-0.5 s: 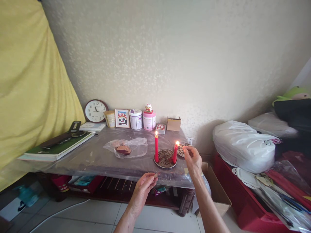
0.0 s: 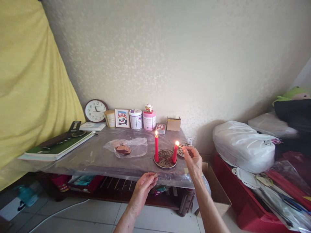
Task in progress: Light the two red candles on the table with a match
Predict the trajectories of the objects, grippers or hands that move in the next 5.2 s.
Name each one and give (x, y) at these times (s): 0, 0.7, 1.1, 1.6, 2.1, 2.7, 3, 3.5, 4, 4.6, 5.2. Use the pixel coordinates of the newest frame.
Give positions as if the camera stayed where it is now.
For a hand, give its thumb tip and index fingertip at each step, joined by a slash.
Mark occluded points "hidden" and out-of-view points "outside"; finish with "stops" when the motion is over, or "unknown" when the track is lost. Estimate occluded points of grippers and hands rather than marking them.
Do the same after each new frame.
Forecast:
wooden match: (181, 146) (182, 147) (181, 146) (192, 147) (187, 150) hidden hidden hidden hidden hidden hidden
small brown matchbox: (155, 177) (155, 177) (155, 177) (156, 176) (159, 177) (159, 179) (162, 183) (164, 190) stops
left hand: (152, 176)/(155, 175) (152, 176)/(155, 175) (152, 176)/(155, 175) (153, 176)/(155, 175) (154, 177)/(157, 176) (155, 178)/(158, 178) (159, 184)/(161, 183) (166, 192)/(166, 188) (164, 192)/(164, 187) stops
right hand: (185, 149)/(183, 150) (185, 148)/(184, 149) (184, 148)/(182, 149) (196, 149)/(195, 151) (189, 151)/(188, 152) (191, 155)/(189, 157) (174, 182)/(171, 184) (166, 193)/(165, 191) stops

